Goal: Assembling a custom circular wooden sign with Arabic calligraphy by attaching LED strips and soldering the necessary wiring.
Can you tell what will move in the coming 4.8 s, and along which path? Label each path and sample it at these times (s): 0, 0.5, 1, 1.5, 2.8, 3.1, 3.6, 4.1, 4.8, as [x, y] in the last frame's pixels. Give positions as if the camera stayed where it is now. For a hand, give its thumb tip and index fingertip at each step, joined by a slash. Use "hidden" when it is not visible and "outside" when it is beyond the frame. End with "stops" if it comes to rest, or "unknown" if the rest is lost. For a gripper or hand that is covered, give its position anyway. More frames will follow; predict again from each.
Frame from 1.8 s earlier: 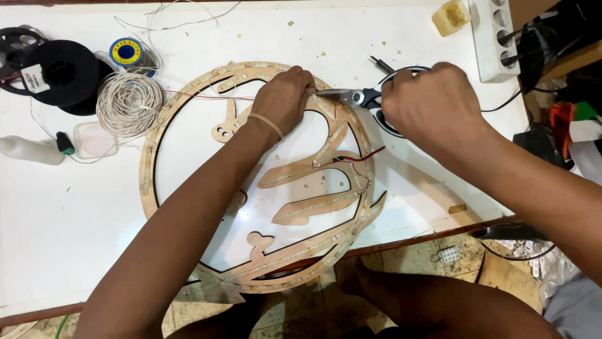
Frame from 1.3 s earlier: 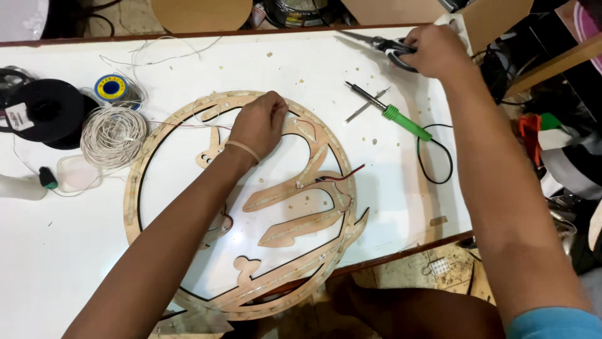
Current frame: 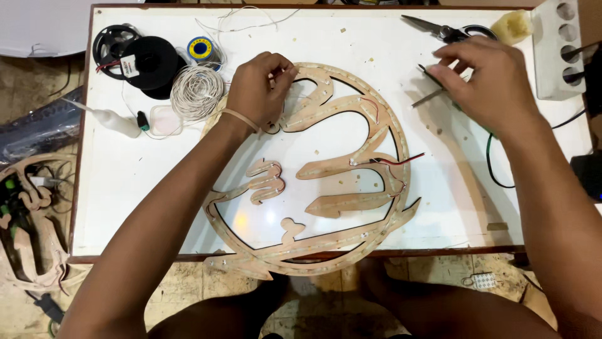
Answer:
circular wooden calligraphy sign with LED strips: [307, 169] [306, 178] [307, 177] [327, 168] [318, 155] [317, 147] stops
green-handled soldering iron: [435, 79] [435, 79] [435, 79] [435, 79] [435, 79] [435, 79] [478, 110] [481, 99] [459, 79]
thin red wire: [229, 85] [246, 96] [237, 95] [239, 99] [232, 99] [229, 100] [230, 100] [234, 99] [268, 111]
left hand: [294, 71]/[292, 79] [322, 100]/[322, 98] [304, 104]/[303, 104] [308, 118]/[305, 120] [291, 118]/[284, 116] [285, 114]/[277, 115] [284, 113]/[276, 116] [294, 103]/[287, 104] [353, 116]/[350, 116]
right hand: [427, 72]/[432, 60] [397, 140]/[399, 116] [396, 146]/[399, 117] [396, 105]/[389, 95] [346, 141]/[327, 136] [345, 132]/[323, 128] [478, 123]/[492, 109] [469, 117]/[477, 106] [453, 95]/[445, 86]

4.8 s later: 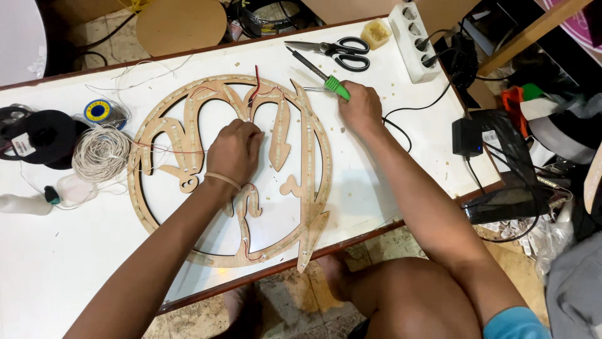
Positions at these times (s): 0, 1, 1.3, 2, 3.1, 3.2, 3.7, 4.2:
circular wooden calligraphy sign with LED strips: [230, 170] [230, 170] [230, 170] [230, 170] [254, 162] [254, 162] [247, 162] [247, 162]
green-handled soldering iron: [332, 84] [383, 98] [384, 103] [378, 109] stops
thin red wire: [174, 151] [174, 152] [172, 152] [149, 147] [129, 141] [129, 142] [141, 149] [144, 153]
left hand: [258, 135]/[256, 136] [256, 135]/[255, 136] [256, 136]/[255, 137] [227, 125]/[225, 124] [189, 141]/[187, 142] [193, 141]/[189, 142] [220, 140]/[222, 141] [221, 142]/[227, 141]
right hand: [345, 96]/[337, 91] [386, 114]/[388, 113] [388, 119]/[394, 116] [309, 120]/[312, 100] [270, 151]/[266, 136] [263, 149]/[260, 136] [227, 147]/[229, 136] [226, 138]/[229, 137]

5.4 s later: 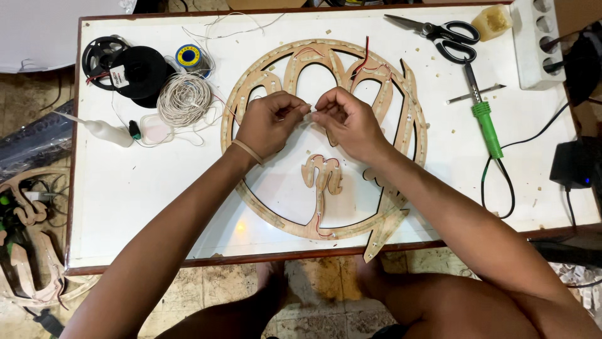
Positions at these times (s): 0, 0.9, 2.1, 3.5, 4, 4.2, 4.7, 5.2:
thin red wire: [226, 105] [224, 106] [227, 108] [227, 109] [227, 108] [228, 111] [233, 115] [238, 103]
left hand: [304, 108]/[307, 111] [294, 91]/[292, 97] [309, 107]/[316, 108] [304, 96]/[303, 103] [306, 99]/[306, 107] [307, 98]/[310, 106] [310, 96]/[313, 103] [312, 85]/[314, 91]
right hand: [312, 117]/[316, 108] [324, 113]/[327, 126] [313, 104]/[310, 110] [311, 108]/[314, 101] [313, 103]/[315, 102] [313, 104]/[315, 104] [323, 100]/[322, 103] [388, 51]/[391, 38]

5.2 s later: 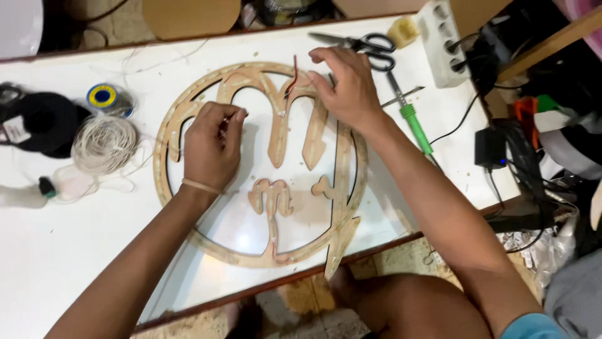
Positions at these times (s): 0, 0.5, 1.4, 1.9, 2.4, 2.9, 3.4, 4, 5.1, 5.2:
black-handled scissors: [357, 44] [357, 50] [269, 129] [257, 139] [256, 140] [257, 140] [258, 140] [316, 49] [329, 40] [329, 40]
thin red wire: [162, 144] [163, 142] [143, 141] [142, 145] [141, 143] [142, 143] [144, 144] [138, 140] [147, 143] [149, 144]
left hand: [240, 114]/[244, 119] [239, 105]/[241, 110] [210, 107]/[217, 112] [209, 108]/[215, 116] [210, 109]/[214, 117] [211, 110]/[214, 117] [212, 110]/[214, 117] [205, 114]/[211, 120] [212, 133]/[219, 144] [217, 139]/[224, 148]
right hand: [310, 72]/[311, 59] [378, 52]/[370, 40] [270, 143]/[259, 139] [263, 157]/[250, 151] [261, 160]/[249, 151] [262, 161]/[252, 151] [263, 163]/[254, 151] [331, 75]/[319, 48] [294, 84]/[291, 69] [261, 130]/[261, 118]

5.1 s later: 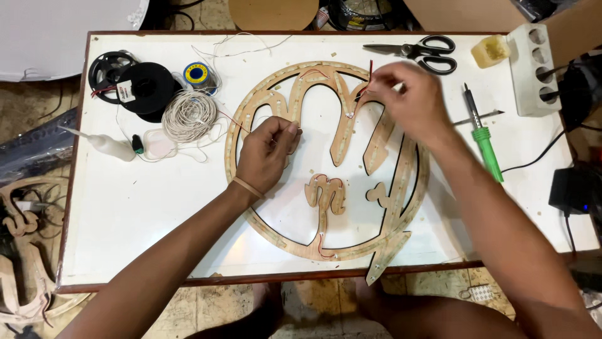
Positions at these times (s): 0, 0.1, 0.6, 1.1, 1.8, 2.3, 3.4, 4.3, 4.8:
thin red wire: [235, 123] [236, 125] [231, 130] [218, 128] [228, 131] [231, 130] [233, 132] [234, 131] [239, 134]
left hand: [292, 124]/[295, 136] [295, 130]/[298, 140] [294, 143]/[294, 150] [279, 148]/[280, 149] [268, 148]/[271, 152] [273, 150]/[270, 157] [270, 149]/[268, 162] [275, 152]/[274, 161] [279, 154]/[275, 160]
right hand: [373, 89]/[374, 74] [335, 129]/[336, 117] [303, 146]/[298, 144] [292, 151]/[292, 153] [311, 154]/[311, 143] [312, 157]/[310, 152] [311, 157]/[309, 154] [320, 155]/[316, 149] [476, 134]/[484, 132]

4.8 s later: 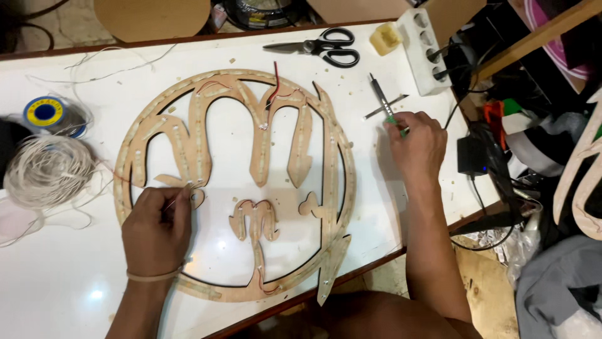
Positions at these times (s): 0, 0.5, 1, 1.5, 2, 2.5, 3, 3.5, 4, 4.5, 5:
green-handled soldering iron: [391, 120] [394, 121] [359, 103] [330, 112] [318, 112] [280, 138] [277, 146] [275, 149] [273, 154] [274, 159] [272, 163]
thin red wire: [124, 181] [127, 177] [115, 183] [112, 181] [112, 181] [114, 179] stops
left hand: [185, 191]/[183, 199] [185, 188]/[181, 197] [179, 192]/[178, 198] [179, 193]/[174, 209] [179, 192]/[175, 207] [179, 193]/[177, 206] [178, 191]/[177, 205] [179, 192]/[179, 205] stops
right hand: [387, 124]/[393, 120] [393, 136]/[404, 142] [364, 119]/[375, 112] [342, 89]/[347, 81] [347, 93]/[351, 92] [305, 126]/[298, 130] [305, 136]/[295, 135] [301, 137]/[293, 139] [294, 143]/[290, 144] [292, 148]/[295, 153] [288, 150]/[294, 157]

